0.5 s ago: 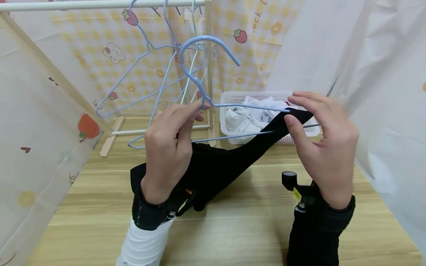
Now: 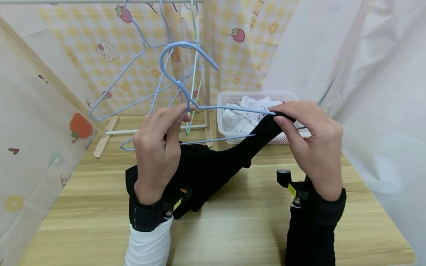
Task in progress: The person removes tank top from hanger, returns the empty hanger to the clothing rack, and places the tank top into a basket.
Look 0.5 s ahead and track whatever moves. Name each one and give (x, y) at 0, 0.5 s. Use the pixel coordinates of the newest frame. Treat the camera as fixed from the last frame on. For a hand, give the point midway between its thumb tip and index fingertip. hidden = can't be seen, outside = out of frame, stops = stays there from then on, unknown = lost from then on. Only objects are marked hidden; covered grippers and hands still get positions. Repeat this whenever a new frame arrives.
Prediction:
black tank top: (206, 170) (198, 163)
blue wire hanger: (196, 123) (188, 119)
left hand: (182, 110) (166, 108)
right hand: (273, 112) (308, 98)

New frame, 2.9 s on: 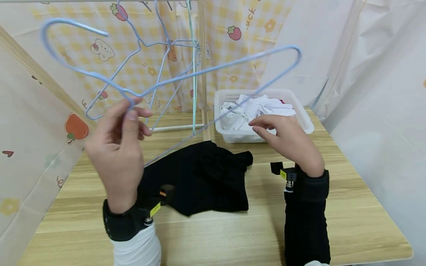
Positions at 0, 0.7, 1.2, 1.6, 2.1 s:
blue wire hanger: (166, 111) (58, 101) (36, 100) (47, 90) (71, 62)
left hand: (133, 104) (15, 112) outside (17, 66) (51, 33)

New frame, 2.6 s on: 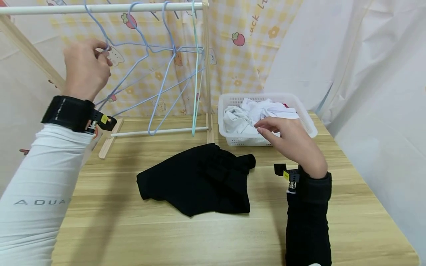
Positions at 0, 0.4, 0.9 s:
blue wire hanger: (113, 70) (127, 77) (134, 78)
left hand: (100, 45) (114, 54) (137, 38)

